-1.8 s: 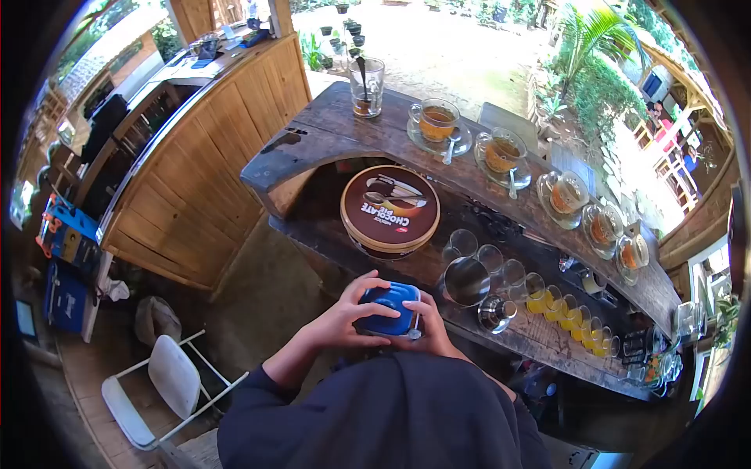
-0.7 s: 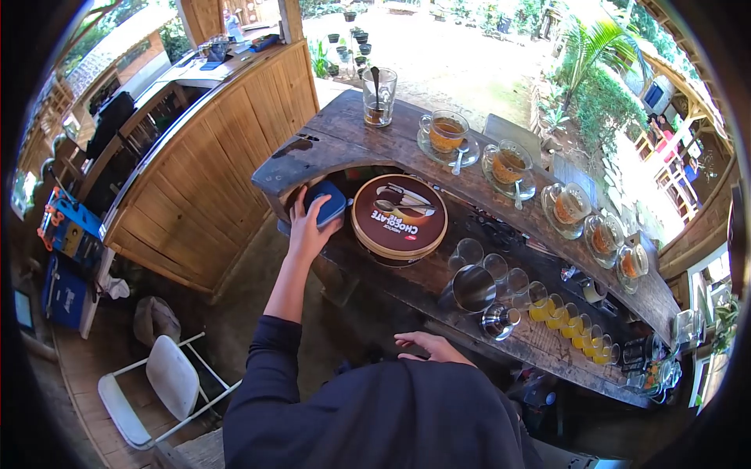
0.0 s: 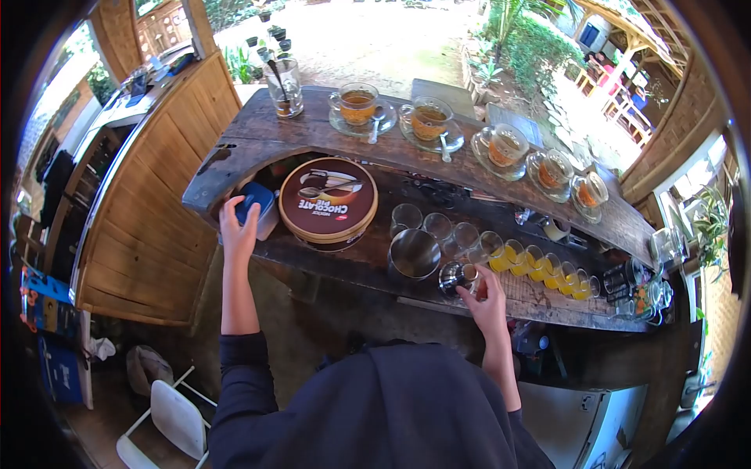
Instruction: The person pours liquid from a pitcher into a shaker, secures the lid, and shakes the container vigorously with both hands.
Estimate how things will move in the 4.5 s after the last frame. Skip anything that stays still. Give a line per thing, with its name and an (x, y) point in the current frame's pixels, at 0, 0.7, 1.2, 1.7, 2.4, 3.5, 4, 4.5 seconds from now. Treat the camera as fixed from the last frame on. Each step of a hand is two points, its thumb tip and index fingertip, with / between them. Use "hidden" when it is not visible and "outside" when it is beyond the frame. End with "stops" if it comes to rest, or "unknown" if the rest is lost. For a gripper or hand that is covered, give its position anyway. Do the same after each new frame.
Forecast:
steel cocktail shaker cup: (414, 254) (401, 254) (407, 258) (519, 308) (497, 328) (609, 315) stops
steel cocktail shaker lid: (458, 279) (524, 300) (605, 322) (604, 301) (598, 295) stops
left hand: (255, 208)/(242, 198) (417, 294)/(390, 256) (429, 274)/(399, 256) (529, 319)/(522, 311) (509, 342)/(492, 331) (613, 330)/(618, 306) stops
right hand: (460, 292)/(476, 268) (520, 307)/(537, 297) (605, 321)/(612, 321) (604, 301)/(613, 296) (599, 309)/(608, 304) (648, 318)/(648, 311) (650, 310)/(647, 303) (654, 305)/(650, 296)

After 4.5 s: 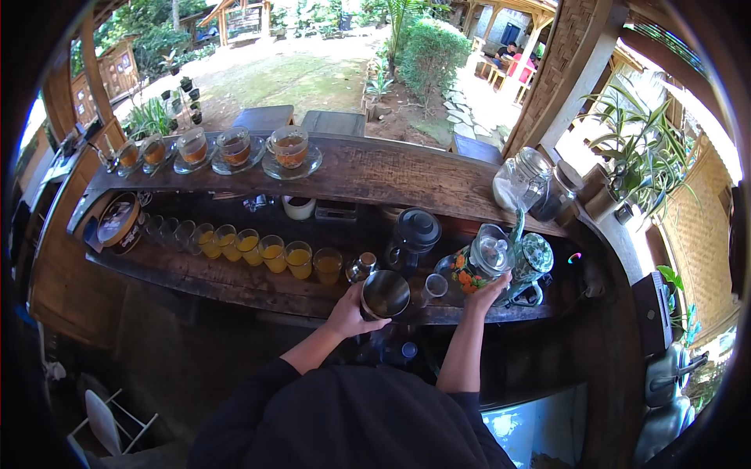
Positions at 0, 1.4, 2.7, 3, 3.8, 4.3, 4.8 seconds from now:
glass pitcher with orange fruit print: (480, 261) (443, 271) (426, 275) (423, 276) stops
right hand: (510, 274)/(505, 262) (456, 252)/(476, 237) (440, 264)/(463, 241) (438, 265)/(461, 243) stops

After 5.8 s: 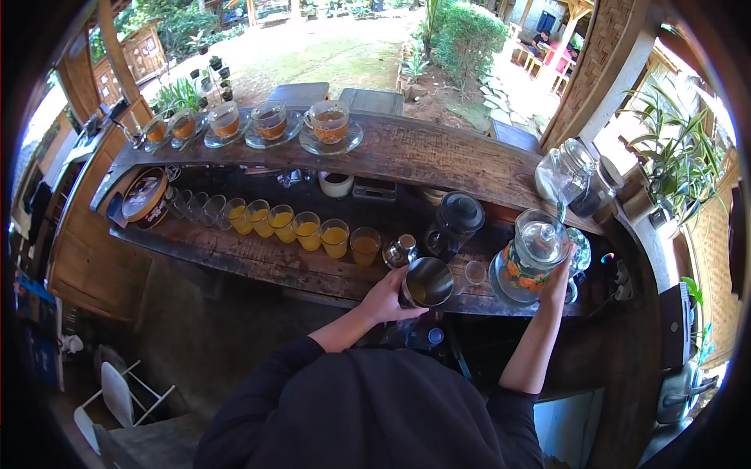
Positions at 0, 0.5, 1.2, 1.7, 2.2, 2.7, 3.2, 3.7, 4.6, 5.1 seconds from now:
steel cocktail shaker cup: (427, 284) (427, 283) (427, 282) (425, 282) (424, 281) (424, 281) (416, 285) (409, 288) stops
steel cocktail shaker lid: (400, 251) (400, 251) (400, 251) (398, 252) (400, 251) (438, 208) (430, 273) (430, 269) (430, 272) (426, 267)
glass pitcher with orange fruit print: (530, 258) (515, 247) stops
right hand: (569, 246)/(554, 232) (551, 251)/(538, 238) (536, 264)/(528, 256) (407, 253)/(404, 235) (406, 258)/(409, 241) (448, 221)/(457, 200) (435, 284)/(440, 258) (404, 279)/(427, 248) (415, 275)/(430, 254) (418, 277)/(431, 257)

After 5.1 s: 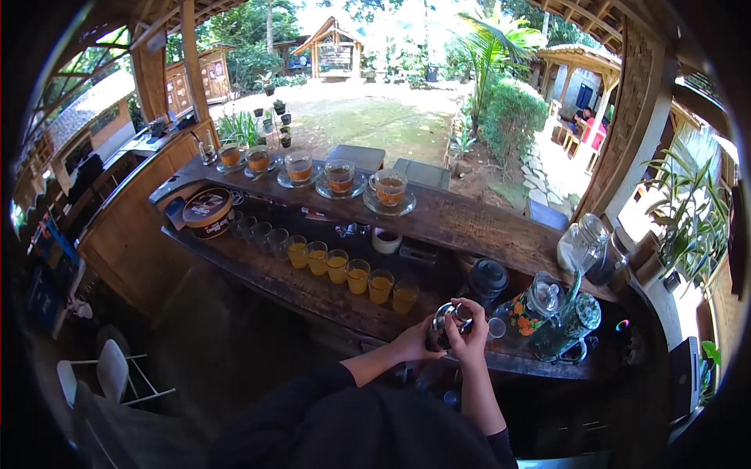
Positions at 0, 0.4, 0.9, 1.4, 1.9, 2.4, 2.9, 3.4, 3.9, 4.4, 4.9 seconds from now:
steel cocktail shaker cup: (439, 335) (422, 353) (371, 305) (352, 298) (369, 298) (366, 301) (369, 313) (366, 297) (367, 304) (364, 309) (366, 313)
steel cocktail shaker lid: (454, 320) (441, 336) (427, 271) (411, 265) (436, 270) (430, 274) (429, 283) (443, 274) (443, 278) (435, 269) (426, 271)
left hand: (443, 355)/(440, 316) (429, 376)/(429, 334) (367, 349)/(376, 284) (348, 339)/(364, 288) (350, 333)/(385, 298) (356, 341)/(381, 294) (361, 351)/(385, 305) (358, 338)/(378, 268) (366, 343)/(375, 273) (348, 342)/(384, 317) (354, 347)/(381, 315)
right hand: (448, 319)/(461, 303) (432, 341)/(451, 315) (379, 294)/(430, 231) (351, 271)/(397, 224) (397, 242)/(427, 215) (402, 249)/(411, 225) (403, 254)/(405, 232) (385, 276)/(434, 234) (394, 282)/(441, 240) (399, 255)/(422, 220) (397, 244)/(403, 226)

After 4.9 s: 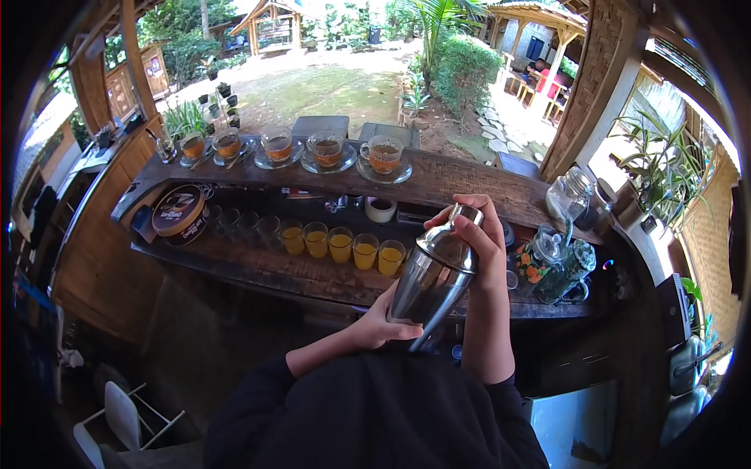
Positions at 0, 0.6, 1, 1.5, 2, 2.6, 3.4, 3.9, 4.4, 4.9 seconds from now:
steel cocktail shaker cup: (427, 293) (424, 275) (493, 218) (611, 240) (647, 283) (642, 253) (631, 258) (608, 221) (575, 215) (527, 191)
steel cocktail shaker lid: (453, 238) (476, 221) (536, 266) (657, 287) (649, 392) (655, 334) (643, 342) (630, 274) (617, 246) (568, 236)
left hand: (418, 330)/(428, 290) (402, 274)/(424, 253) (477, 182)/(512, 195) (589, 196)/(604, 217) (636, 221)/(632, 231) (618, 189)/(624, 208) (612, 197)/(613, 200) (588, 174)/(600, 186) (556, 179)/(572, 198) (514, 147)/(543, 169)
right hand: (458, 219)/(455, 199) (479, 221)/(495, 195) (489, 289)/(567, 297) (639, 296)/(699, 308) (580, 421)/(639, 460) (633, 347)/(677, 376) (610, 344)/(664, 351) (612, 292)/(654, 283) (609, 265)/(659, 252) (534, 246)/(604, 251)

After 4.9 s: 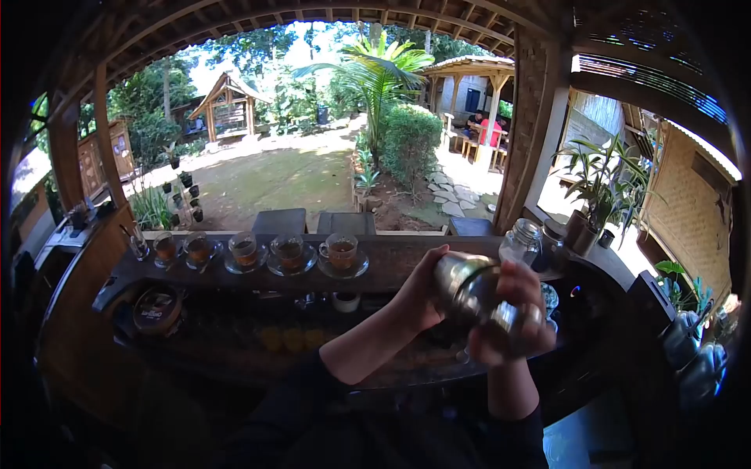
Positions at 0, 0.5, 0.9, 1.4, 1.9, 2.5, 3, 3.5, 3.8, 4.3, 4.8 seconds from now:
steel cocktail shaker cup: (458, 281) (420, 303) (437, 302) (457, 344) (516, 352) (531, 300) (540, 298) (526, 303) (493, 300) (407, 288) (379, 295)
steel cocktail shaker lid: (499, 307) (438, 377) (484, 342) (440, 447) (485, 445) (568, 307) (578, 298) (565, 308) (520, 346) (449, 314) (430, 309)
left hand: (446, 241)/(476, 250) (417, 251)/(454, 260) (434, 262)/(463, 275) (445, 268)/(489, 275) (512, 282)/(545, 292) (524, 289)/(529, 294) (517, 283)/(534, 289) (506, 281)/(518, 288) (470, 264)/(490, 271) (403, 256)/(431, 261) (383, 273)/(416, 283)
right hand: (464, 329)/(517, 322) (384, 392)/(412, 418) (422, 339)/(491, 361) (396, 414)/outside (453, 430)/outside (550, 323)/(599, 308) (563, 325)/(609, 302) (555, 327)/(599, 305) (489, 370)/(550, 362) (400, 338)/(461, 315) (370, 321)/(415, 298)

